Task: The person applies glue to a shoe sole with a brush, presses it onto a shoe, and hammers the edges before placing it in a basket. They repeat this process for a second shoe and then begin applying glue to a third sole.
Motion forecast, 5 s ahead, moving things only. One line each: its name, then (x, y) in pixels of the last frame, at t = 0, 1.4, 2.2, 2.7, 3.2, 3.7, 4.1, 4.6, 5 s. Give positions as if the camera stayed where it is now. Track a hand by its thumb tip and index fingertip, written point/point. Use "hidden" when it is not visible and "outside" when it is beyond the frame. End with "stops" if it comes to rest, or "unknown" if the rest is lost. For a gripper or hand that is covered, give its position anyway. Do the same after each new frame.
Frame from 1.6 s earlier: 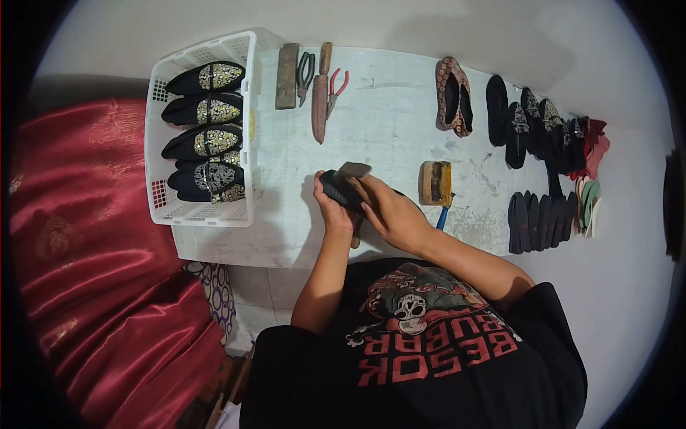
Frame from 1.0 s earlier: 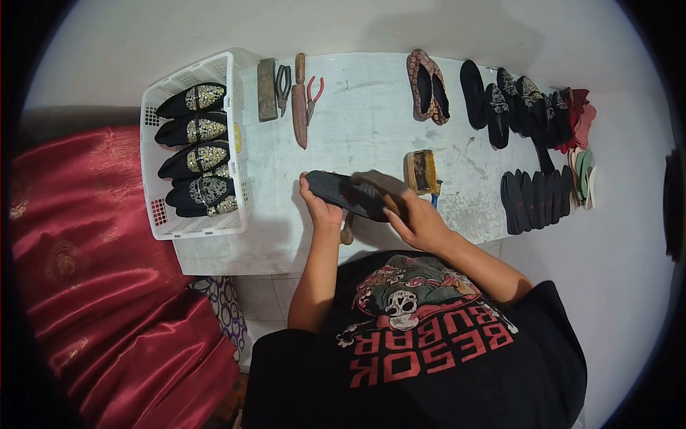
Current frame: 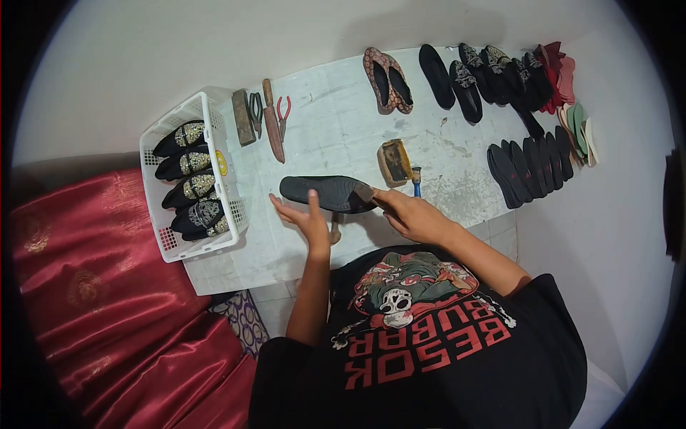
black loafer with silver embroidery and ribbed sole: (327, 193) (339, 192) (327, 194) (334, 194) (360, 201) (391, 205) (419, 253) (403, 272) (392, 263)
hammer with wooden handle: (381, 199) (462, 181) (467, 187) stops
left hand: (313, 191)/(273, 194) (351, 209)/(350, 197) (286, 193)/(267, 176) (291, 189)/(287, 177) (313, 196)/(312, 183) (332, 213)/(324, 190) (374, 269)/(367, 251) (364, 279)/(366, 280) (353, 278)/(347, 262)
right hand: (390, 215)/(372, 188) (474, 181)/(476, 170) (371, 198)/(372, 195) (379, 198)/(382, 192) (411, 205)/(410, 199) (449, 214)/(446, 200) (468, 256)/(461, 241) (444, 270)/(438, 262) (435, 260)/(437, 257)

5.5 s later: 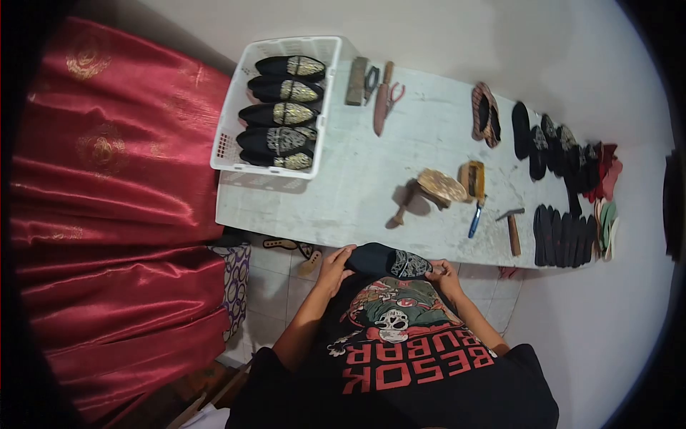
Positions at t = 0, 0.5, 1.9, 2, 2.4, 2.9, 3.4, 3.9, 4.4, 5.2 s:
black loafer with silver embroidery and ribbed sole: (388, 261) (267, 142) (270, 159) (268, 157) (269, 158) (270, 159) (262, 149) (266, 152) stops
left hand: (348, 248)/(354, 247) (214, 129)/(226, 126) (234, 140)/(232, 142) (234, 139)/(232, 138) (236, 141)/(240, 137) (235, 143)/(238, 136) (242, 140)/(245, 131) (248, 142)/(253, 135) (241, 168)/(246, 164) (333, 227)/(337, 227)
right hand: (426, 273)/(429, 263) (308, 147)/(314, 136) (298, 161)/(301, 150) (293, 156)/(299, 145) (294, 153)/(299, 146) (300, 151)/(307, 149) (285, 144)/(279, 132) (296, 145)/(285, 139) (337, 182)/(330, 174) (396, 238)/(392, 235)

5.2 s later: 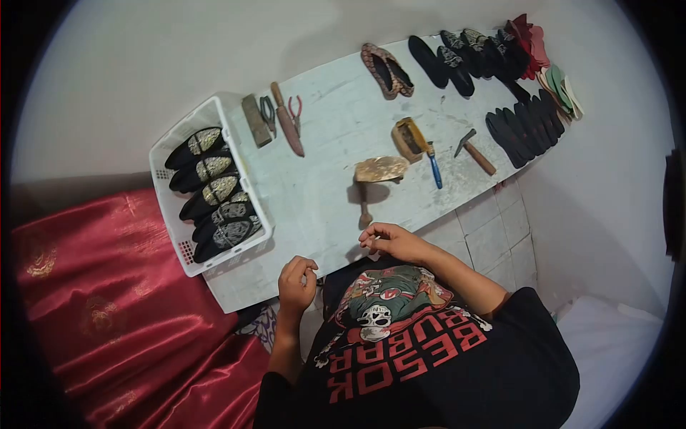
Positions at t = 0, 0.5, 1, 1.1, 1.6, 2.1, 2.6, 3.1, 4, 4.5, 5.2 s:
black embroidered loafer with shiny insole: (457, 72) (457, 72) (457, 72) (457, 72) (457, 72) (457, 72) (454, 70) (477, 98) (487, 106) (491, 130) (490, 143)
left hand: (309, 271)/(312, 269) (407, 241)/(407, 241) (420, 214)/(419, 217) (426, 206)/(424, 209) (448, 198)/(447, 198) (472, 168)/(471, 169) (475, 137)/(474, 139) (469, 102)/(483, 113) (482, 118)/(468, 116) (471, 122)/(477, 125) (457, 123)/(463, 127)
right hand: (367, 245)/(362, 244) (468, 196)/(463, 195) (469, 209)/(464, 207) (468, 216)/(464, 215) (481, 202)/(476, 200) (488, 149)/(481, 141) (469, 96)/(467, 89) (493, 123)/(490, 119) (512, 90)/(505, 91) (507, 110)/(502, 111) (529, 129)/(508, 125)

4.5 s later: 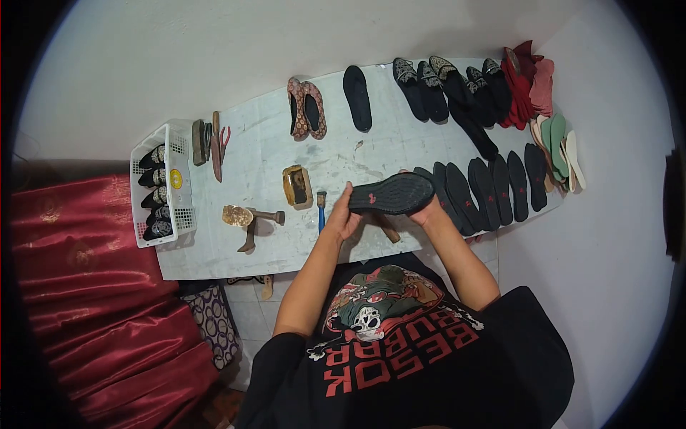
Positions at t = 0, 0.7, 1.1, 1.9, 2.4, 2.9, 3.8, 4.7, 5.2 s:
black embroidered loafer with shiny insole: (391, 194) (363, 212) (368, 226) (391, 158) (394, 116) stops
plain black shoe sole: (357, 99) (357, 99) (357, 99) (357, 99) (357, 99) (378, 94) (356, 98) stops
pink-brown patterned flat shoe: (297, 108) (297, 108) (297, 108) (297, 108) (297, 108) (297, 108) (297, 106) (333, 146) (347, 220)
left hand: (348, 183)/(363, 187) (305, 188)/(323, 191) (324, 214)/(331, 227) (384, 178)/(380, 168) (332, 141)/(317, 118) (323, 123)/(314, 116) (305, 124)/(298, 126) (321, 155)/(310, 148) (312, 230)/(312, 214)
right hand: (415, 172)/(401, 174) (396, 213)/(370, 200) (408, 214)/(399, 208) (393, 161)/(394, 141) (366, 131)/(361, 109) (383, 118)/(384, 112) (331, 131)/(330, 116) (364, 120)/(359, 124) (387, 213)/(383, 215)

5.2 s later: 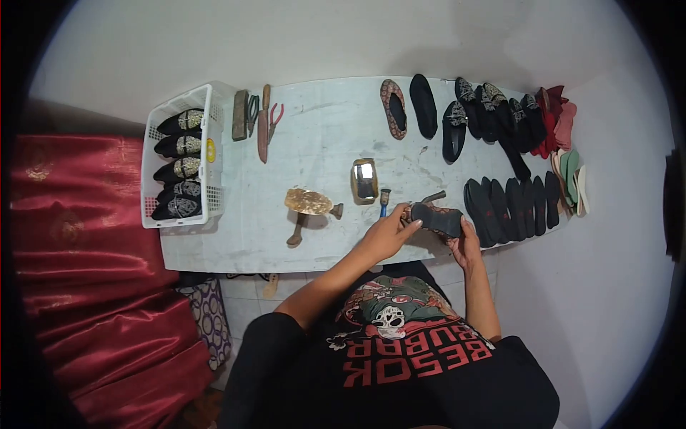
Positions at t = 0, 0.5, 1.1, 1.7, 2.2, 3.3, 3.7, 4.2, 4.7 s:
black embroidered loafer with shiny insole: (454, 131) (454, 131) (454, 131) (454, 131) (454, 131) (454, 131) (452, 128) (420, 102) (425, 102)
plain black shoe sole: (423, 105) (423, 105) (423, 105) (423, 105) (423, 105) (423, 105) (425, 102) (401, 97) (404, 100)
pink-brown patterned flat shoe: (434, 219) (380, 206) (450, 217) (433, 192) (384, 124) (373, 106) stops
left hand: (417, 224)/(408, 209) (344, 195)/(338, 187) (429, 249)/(429, 230) (430, 233)/(414, 195) (400, 240)/(395, 218) (436, 157)/(438, 139) (431, 138)/(440, 124) (404, 131)/(405, 122) (466, 136)/(471, 117)
right hand: (463, 216)/(456, 217) (413, 209)/(411, 199) (466, 208)/(463, 185) (420, 214)/(413, 206) (385, 137)/(389, 128) (450, 158)/(460, 141) (449, 155)/(455, 147) (414, 129)/(416, 119) (483, 140)/(487, 126)

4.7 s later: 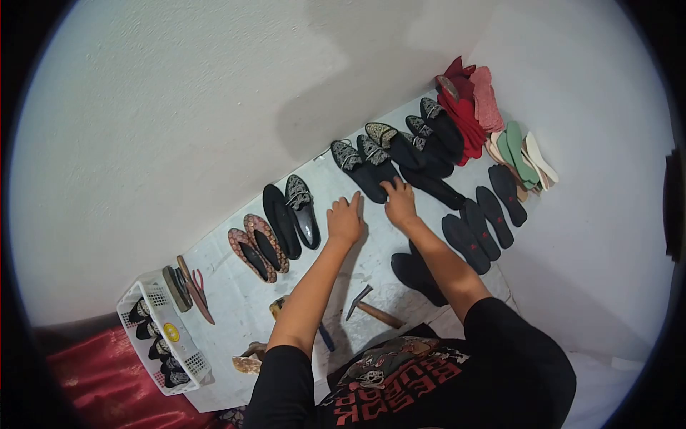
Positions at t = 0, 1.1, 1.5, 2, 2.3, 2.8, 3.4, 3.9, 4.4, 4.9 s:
black loafer with silver embroidery: (359, 172) (340, 180) (330, 188) (335, 182) (325, 208) (322, 198) (324, 199) (325, 205) (332, 216) (331, 222)
black loafer with silver embroidery: (379, 163) (364, 179) (356, 188) (364, 178) (350, 189) stops
left hand: (360, 222)/(355, 196) (359, 208)/(346, 201) (340, 204)/(313, 201) (344, 192)/(343, 195) (328, 228)/(324, 224) (342, 215)/(311, 203) (355, 222)/(335, 210) (352, 238)/(342, 221) (333, 228)/(314, 228) (335, 239)/(343, 239)
right hand: (388, 204)/(384, 184) (360, 204)/(376, 180) (360, 203)/(362, 187) (362, 185)/(364, 176) (360, 195)/(355, 186) (378, 177)/(383, 154) (376, 204)/(372, 196) (348, 218)/(341, 216) (342, 220)/(341, 218) (334, 215)/(329, 209)

